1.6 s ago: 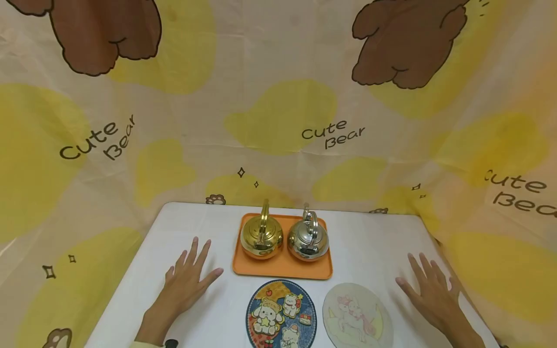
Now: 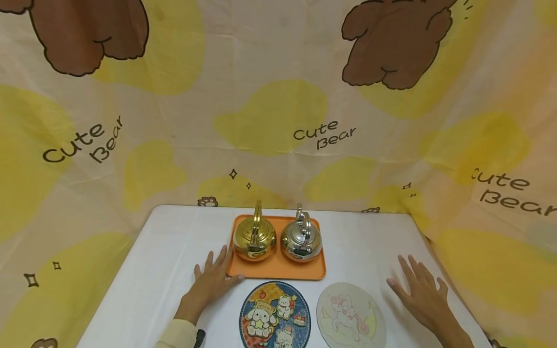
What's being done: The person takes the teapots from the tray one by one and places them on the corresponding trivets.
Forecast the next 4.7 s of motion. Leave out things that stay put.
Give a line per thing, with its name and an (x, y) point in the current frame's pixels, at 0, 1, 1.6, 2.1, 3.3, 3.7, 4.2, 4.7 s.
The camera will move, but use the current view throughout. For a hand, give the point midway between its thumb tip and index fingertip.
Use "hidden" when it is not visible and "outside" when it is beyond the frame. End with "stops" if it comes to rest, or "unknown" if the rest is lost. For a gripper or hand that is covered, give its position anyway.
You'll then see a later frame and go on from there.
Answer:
right hand: (392, 268) (365, 255) (342, 250) (327, 248) (281, 250) (271, 247) (265, 242) (260, 235)

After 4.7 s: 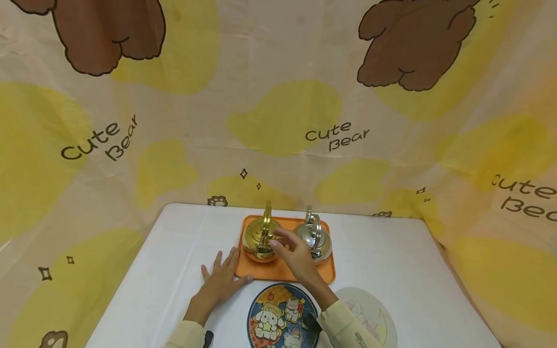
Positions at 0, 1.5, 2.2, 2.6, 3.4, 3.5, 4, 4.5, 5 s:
gold teapot: (263, 239) (263, 240) (263, 247) (263, 248) (265, 247) (266, 247) (270, 252) (273, 259) (277, 267)
right hand: (269, 236) (260, 231) (262, 234) (264, 235) (268, 236) (268, 236) (274, 241) (278, 250) (279, 259)

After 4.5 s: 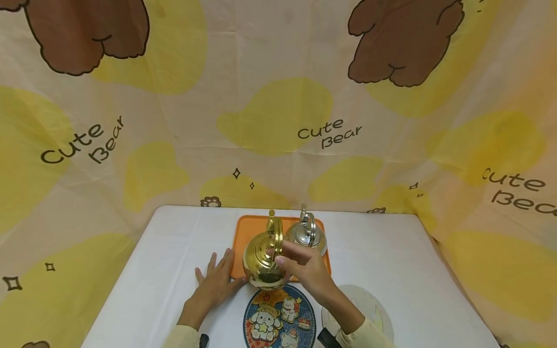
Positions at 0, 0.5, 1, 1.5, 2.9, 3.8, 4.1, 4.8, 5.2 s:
gold teapot: (267, 260) (271, 268) (274, 278) (278, 287) (280, 305) (282, 312) stops
right hand: (271, 251) (273, 260) (276, 270) (281, 278) (281, 299) (282, 309) (281, 316) (283, 323) (289, 315)

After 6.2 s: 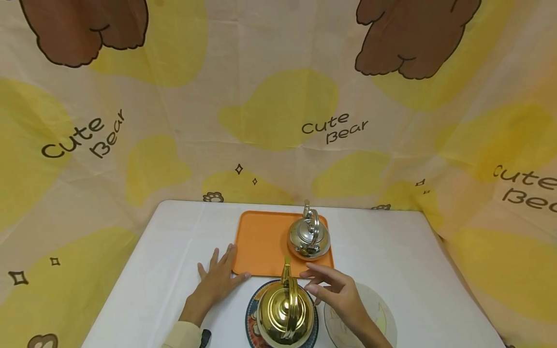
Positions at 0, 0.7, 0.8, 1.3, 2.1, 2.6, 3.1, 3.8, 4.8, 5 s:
right hand: (305, 276) (316, 251) (318, 248) (321, 240) (315, 234) stops

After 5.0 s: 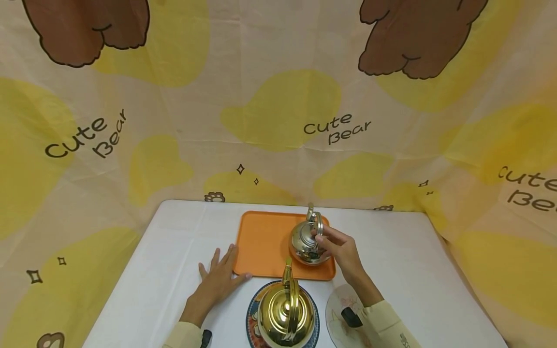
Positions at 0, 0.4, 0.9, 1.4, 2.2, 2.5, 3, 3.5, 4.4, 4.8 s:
silver teapot: (311, 242) (310, 240) (314, 242) (318, 245) (327, 256) (333, 263) (341, 272) (349, 282) (362, 300) (366, 308)
right hand: (313, 233) (315, 232) (320, 233) (328, 239) (339, 251) (346, 258) (355, 270) (363, 279) (378, 300) (383, 307)

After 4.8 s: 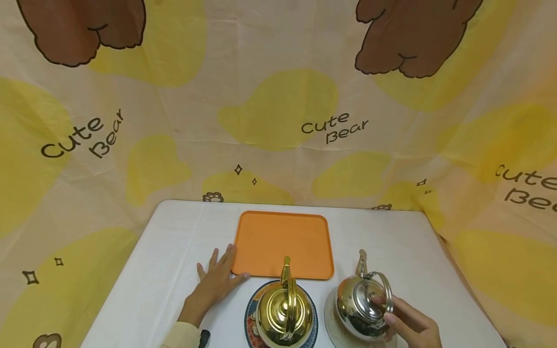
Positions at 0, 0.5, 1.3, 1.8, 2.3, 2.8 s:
silver teapot: (364, 306) (367, 312) (368, 318) stops
right hand: (380, 306) (383, 313) (383, 318) stops

